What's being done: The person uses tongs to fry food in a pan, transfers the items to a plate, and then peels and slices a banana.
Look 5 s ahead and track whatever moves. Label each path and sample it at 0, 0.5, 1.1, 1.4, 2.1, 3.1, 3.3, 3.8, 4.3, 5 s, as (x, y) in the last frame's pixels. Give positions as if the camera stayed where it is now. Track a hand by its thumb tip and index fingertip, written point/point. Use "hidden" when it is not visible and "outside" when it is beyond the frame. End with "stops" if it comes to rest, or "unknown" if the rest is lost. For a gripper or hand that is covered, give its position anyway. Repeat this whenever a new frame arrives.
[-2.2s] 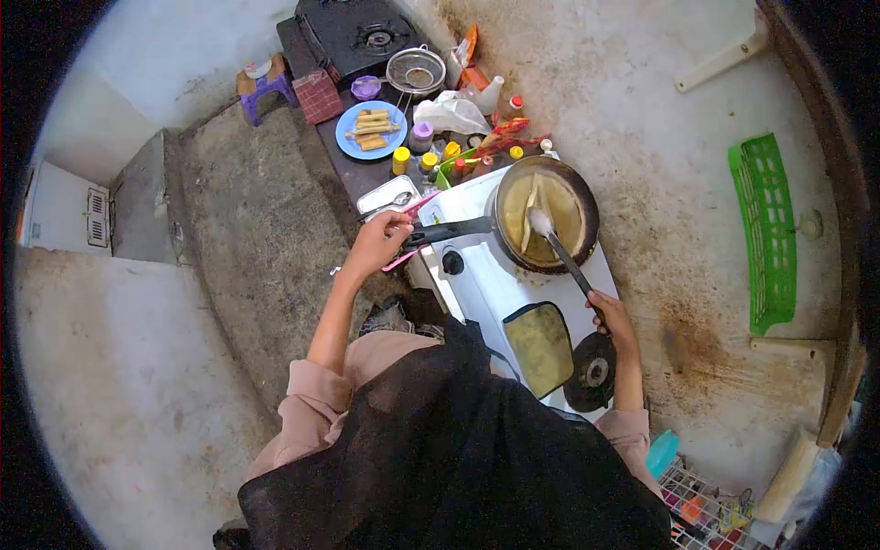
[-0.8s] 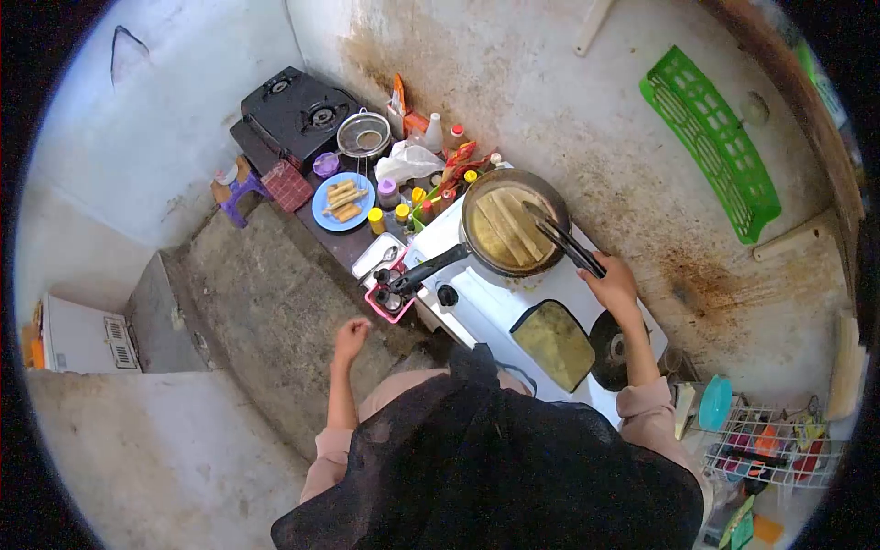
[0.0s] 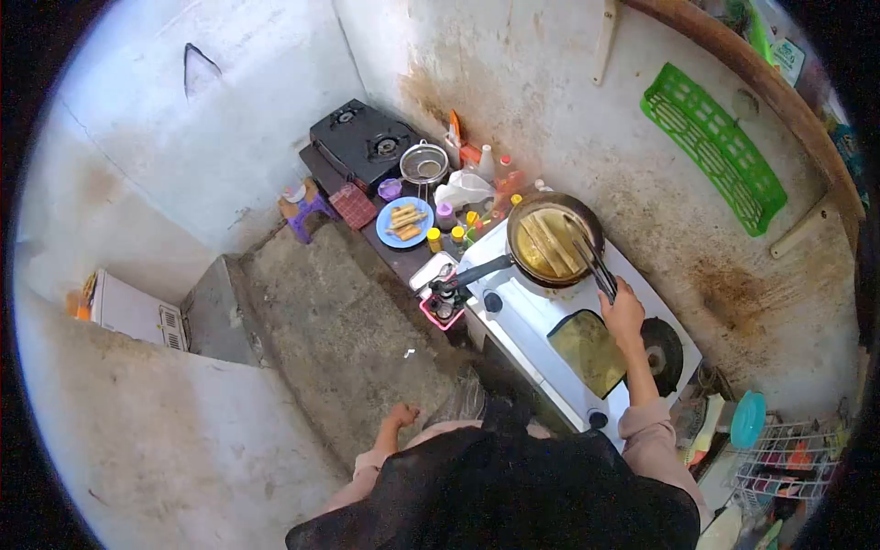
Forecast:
black and metal tongs: (593, 260) (583, 259) (550, 265) (550, 245) (530, 259) (539, 246) (546, 251) (549, 260) (559, 259) (581, 246)
left hand: (418, 413)/(410, 418) (401, 431)/(396, 429) (364, 408)/(359, 406) (348, 393)/(346, 394) (343, 391)/(341, 389) (347, 391)/(342, 389) (347, 392)/(343, 392) (355, 395)/(353, 394) (363, 398)/(357, 394) (383, 401)/(377, 397)
right hand: (602, 293)/(619, 277) (590, 298)/(610, 285) (546, 296)/(565, 296) (534, 286)/(557, 289) (518, 289)/(542, 289) (522, 277)/(540, 296) (530, 281)/(547, 299) (537, 293)/(559, 300) (549, 293)/(566, 305) (563, 283)/(578, 289)

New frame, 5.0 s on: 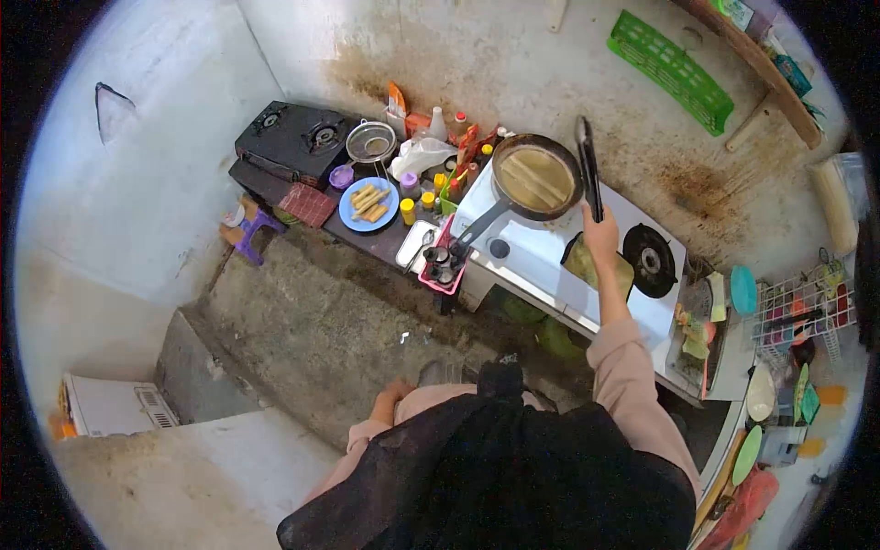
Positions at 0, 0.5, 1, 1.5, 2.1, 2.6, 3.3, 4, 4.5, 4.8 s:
black and metal tongs: (588, 168) (571, 187) (574, 190) (593, 191) (660, 386) (714, 370) (711, 348) (717, 360) stops
left hand: (421, 387)/(409, 386) (420, 392)/(409, 392) (423, 391)/(412, 390) (424, 388)/(411, 386) (447, 385)/(440, 380) (516, 400)/(506, 396) (553, 411)/(544, 411) (556, 357)/(555, 355) (591, 370)/(587, 369) (616, 395)/(611, 397)
right hand: (584, 202)/(592, 207) (575, 212)/(588, 215) (582, 217)/(595, 221) (591, 223)/(591, 239) (631, 420)/(615, 420) (706, 380)/(709, 396) (705, 354)/(715, 366) (591, 460)/(592, 459) (557, 465)/(558, 467) (585, 475)/(587, 476)

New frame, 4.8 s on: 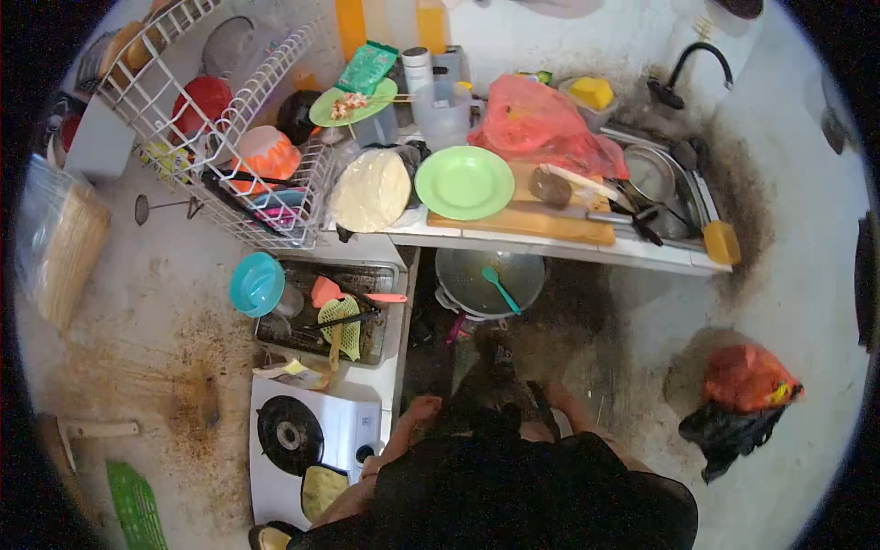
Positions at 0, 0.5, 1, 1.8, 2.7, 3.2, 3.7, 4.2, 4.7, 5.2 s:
large kitchen knife: (575, 212) (575, 212) (575, 212) (575, 212) (635, 246) (581, 98) (566, 121) (620, 129) (629, 156) (611, 151)
small ripe banana: hidden hidden hidden hidden hidden hidden hidden hidden (577, 154) (567, 121)
translucent red plastic bag: (542, 128) (542, 128) (542, 128) (542, 128) (545, 126) (539, 131) (528, 143) (534, 135) (532, 146) (533, 147)
left hand: (438, 399)/(442, 401) (409, 194)/(402, 187) (378, 181)/(374, 181) (441, 167)/(441, 176) (526, 99)/(533, 91) (511, 118)/(527, 103) (533, 163)/(546, 162) (567, 125)/(566, 124) (576, 155)/(573, 144) (582, 107)/(574, 122)
right hand: (537, 393)/(538, 384) (434, 179)/(429, 177) (411, 181)/(406, 179) (475, 179)/(483, 186) (640, 282)/(652, 279) (589, 129)/(591, 132) (590, 149)/(590, 153) (632, 156)/(634, 163) (647, 182)/(650, 187) (643, 173)/(645, 183)

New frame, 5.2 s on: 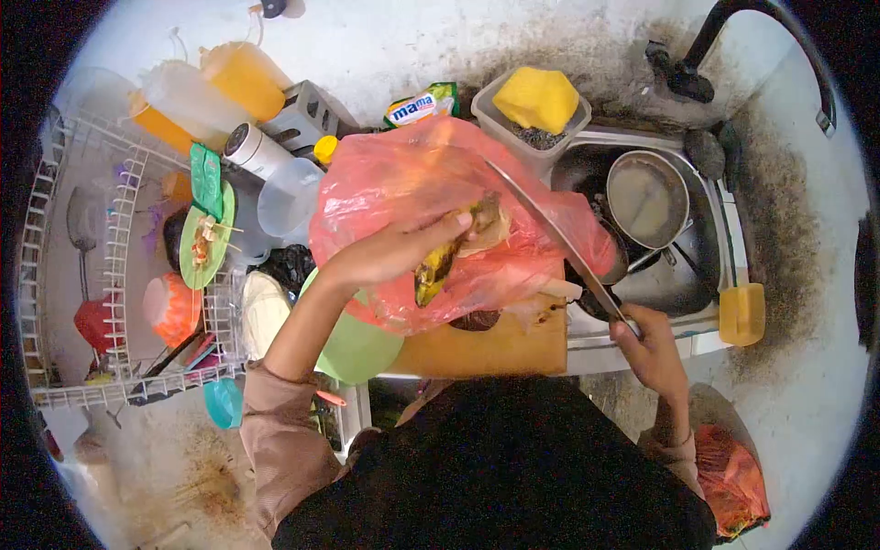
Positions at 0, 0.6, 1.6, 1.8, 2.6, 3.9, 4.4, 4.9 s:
large kitchen knife: (564, 247) (578, 340) (475, 418) (474, 429) (468, 387) (472, 409) (518, 415) (560, 417)
small ripe banana: (444, 256) (478, 339) (444, 368) (441, 360) (414, 382) (408, 384) (424, 349) (416, 333)
left hand: (470, 224)/(474, 226) (473, 365)/(476, 321) (439, 382)/(434, 358) (436, 372)/(429, 350) (419, 394)/(404, 374) (418, 398)/(401, 392) (430, 367)/(414, 359) (458, 368)/(431, 344)
right hand: (607, 328)/(613, 328) (593, 410)/(581, 426) (502, 475)/(515, 481) (499, 464)/(511, 470) (508, 431)/(522, 440) (497, 421)/(515, 429) (567, 427)/(583, 440) (604, 439)/(613, 456)

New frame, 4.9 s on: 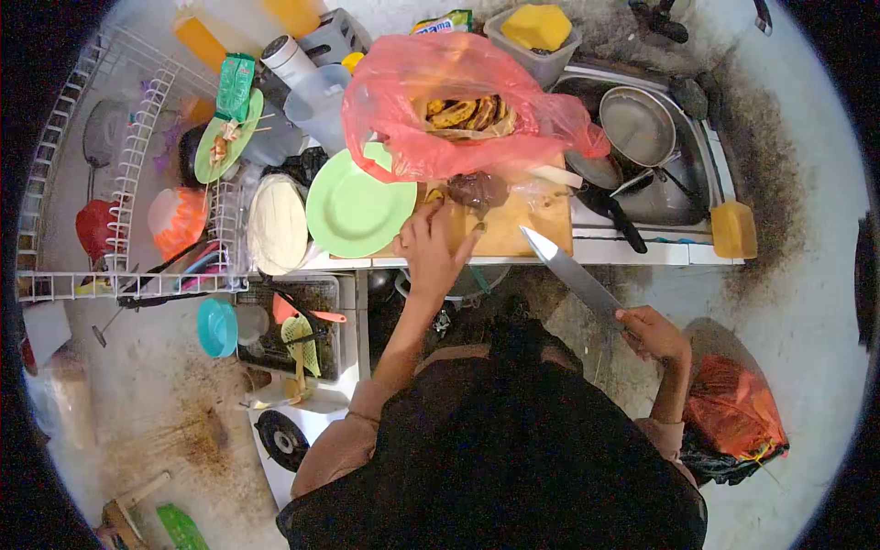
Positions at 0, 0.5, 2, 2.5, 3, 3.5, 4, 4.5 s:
large kitchen knife: (576, 280) (578, 272) (651, 530) (667, 520) (685, 538) (689, 534) (639, 382) (547, 252)
banana stem end: (480, 216) hidden (679, 486) (709, 511) hidden hidden hidden hidden
left hand: (472, 233)/(448, 204) (489, 236)/(484, 216) (667, 489)/(681, 484) (701, 512)/(708, 512) (696, 510)/(697, 513) (697, 524)/(703, 521) (583, 427)/(587, 412) (438, 218)/(423, 197)
right hand: (620, 314)/(631, 339) (621, 311)/(630, 338) (639, 520)/(633, 523) (665, 517)/(660, 520) (680, 530)/(673, 534) (674, 530)/(667, 540) (619, 447)/(630, 442) (578, 304)/(602, 288)

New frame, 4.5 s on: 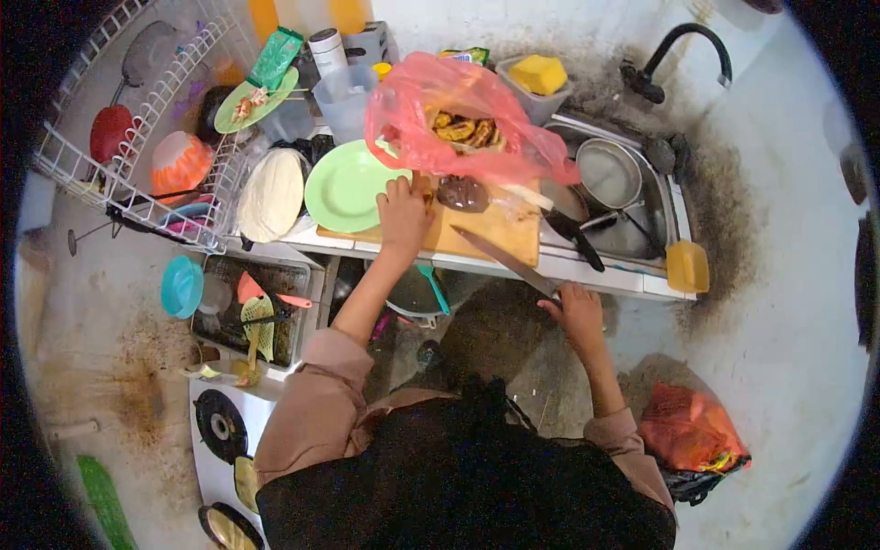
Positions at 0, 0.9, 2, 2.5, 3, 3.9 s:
large kitchen knife: (514, 264) (474, 230) (490, 230) stops
small ripe banana: (422, 190) (424, 235) (432, 235) (432, 249) (550, 327) (553, 520)
strip of banana peel: hidden hidden hidden hidden (573, 327) (667, 546)
left hand: (427, 210)/(418, 188) (411, 217)/(431, 215) (410, 216)/(433, 216) (411, 227)/(434, 230) (562, 302)/(577, 320) (578, 523)/(570, 529)
right hand: (540, 305)/(563, 294) (492, 239)/(502, 217) (455, 253)/(448, 227) (450, 271)/(443, 246) (590, 326)/(586, 319) outside

